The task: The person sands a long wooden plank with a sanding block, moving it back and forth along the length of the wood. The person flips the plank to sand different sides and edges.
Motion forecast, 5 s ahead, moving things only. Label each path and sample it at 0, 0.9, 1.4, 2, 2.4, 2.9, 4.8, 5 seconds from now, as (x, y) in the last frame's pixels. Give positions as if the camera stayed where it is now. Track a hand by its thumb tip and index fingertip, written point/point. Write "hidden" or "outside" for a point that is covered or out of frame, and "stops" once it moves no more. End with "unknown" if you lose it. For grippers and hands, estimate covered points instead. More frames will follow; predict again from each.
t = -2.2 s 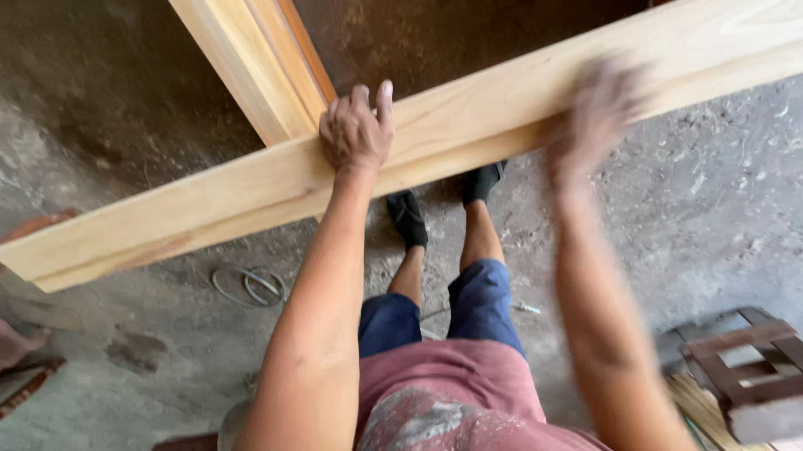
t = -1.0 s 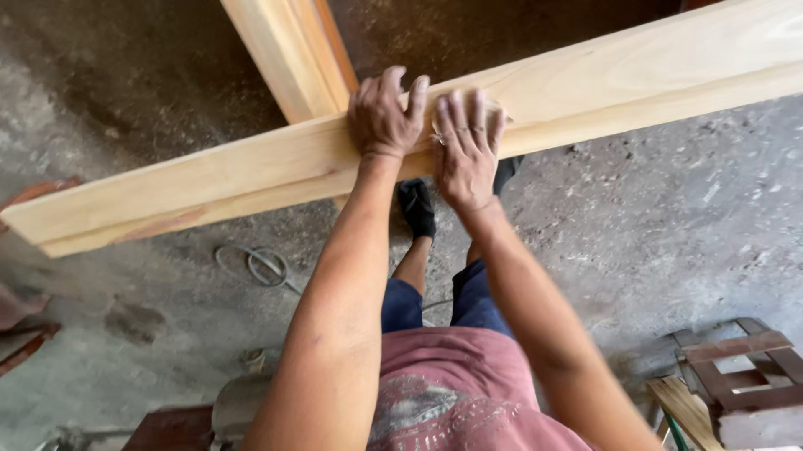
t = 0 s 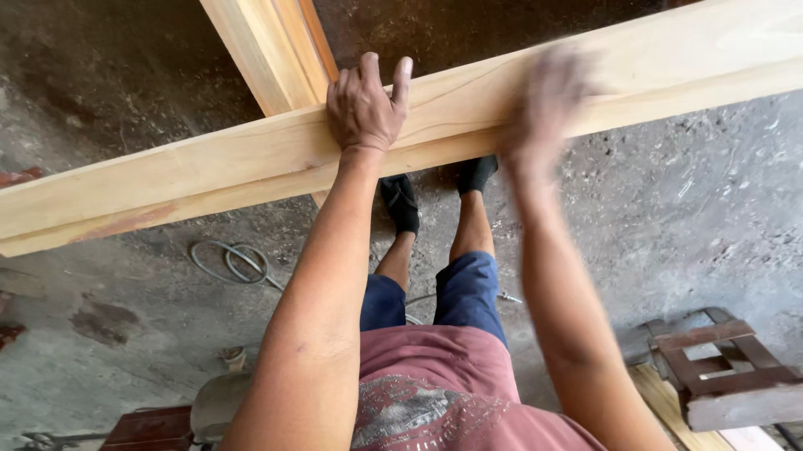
long pale wooden plank: (527, 98) (520, 101) (538, 97) (557, 82) (581, 80) (668, 61) (747, 45) (765, 38)
small sanding block: (558, 78) (784, 78) (531, 159) (603, 131) (638, 117) outside hidden hidden
left hand: (402, 64)/(377, 65) (395, 67)/(378, 78) (393, 58)/(377, 68) (384, 59)/(374, 66) (435, 28)/(412, 3) outside outside outside
right hand: (511, 105)/(510, 65) (723, 93)/(723, 56) (511, 162)/(507, 141) outside (621, 135)/(639, 99) outside outside unknown

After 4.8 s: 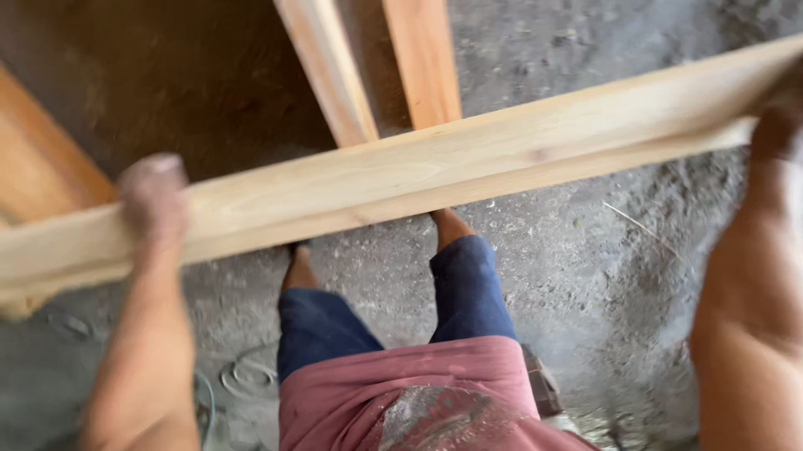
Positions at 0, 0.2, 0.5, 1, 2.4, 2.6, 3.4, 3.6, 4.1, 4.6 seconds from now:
long pale wooden plank: (270, 204) (233, 215) (171, 233) (165, 235) (242, 214) (246, 215) (320, 192) (328, 195) (343, 197) (358, 193)
small sanding block: hidden hidden (433, 148) (585, 142) (598, 131) (349, 170) (700, 75) outside (635, 114) (691, 145)
left hand: (182, 161)/(189, 172) (343, 150)/(327, 165) (341, 151)/(316, 177) (207, 165)/(197, 176) (197, 160)/(197, 169) (195, 159)/(192, 154) (409, 131)/(381, 90) (406, 139)/(377, 99) (412, 136)/(384, 96) (411, 136)/(386, 96)

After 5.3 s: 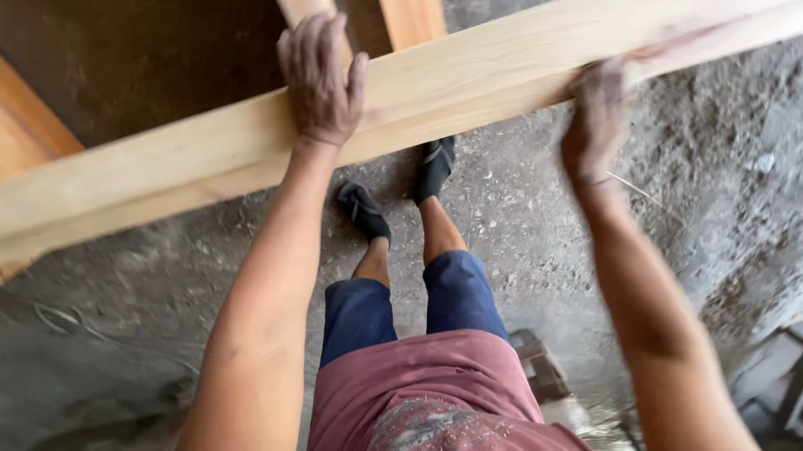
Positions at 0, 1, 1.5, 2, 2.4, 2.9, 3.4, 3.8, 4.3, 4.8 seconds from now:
long pale wooden plank: (232, 150) (104, 233) (104, 233) (112, 185) (107, 186) (91, 191) (109, 170) (54, 180) (33, 193) (34, 193)
small sanding block: (605, 83) (392, 164) (203, 264) (188, 185) (150, 203) (103, 226) (5, 257) outside (124, 211) (63, 225)
left hand: (356, 54)/(331, 17) (270, 291)/(267, 271) (163, 292)/(183, 248) (185, 161)/(173, 160) (108, 222)/(86, 231) (127, 207)/(93, 202) (13, 239)/outside outside (120, 225)/(120, 205) (48, 235)/(64, 200)
right hand: (585, 86)/(576, 65) (392, 178)/(388, 174) (199, 233)/(199, 233) (151, 131)/(169, 115) (150, 135)/(171, 119) (148, 139)/(171, 123) (167, 119)/(183, 100) (142, 191)/(101, 126) (77, 188)/(42, 143) (36, 150)/(96, 138)

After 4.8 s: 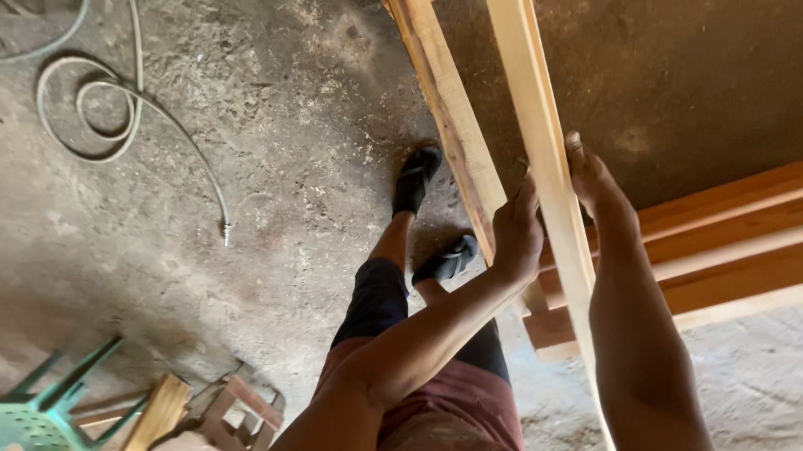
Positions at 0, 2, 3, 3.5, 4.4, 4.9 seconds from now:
long pale wooden plank: (546, 144) (544, 83) (599, 172) (574, 158) (573, 162) (565, 174)
small sanding block: (524, 179) outside (522, 236) (564, 164) (617, 321) (531, 172)
left hand: (529, 184)/(544, 179) outside (539, 218)/(537, 211) outside outside outside
right hand: (574, 142)/(555, 156) (561, 167)/(594, 160) (536, 265)/(522, 249) (534, 171)/(574, 149) (608, 295)/(613, 282) (506, 199)/(534, 166)

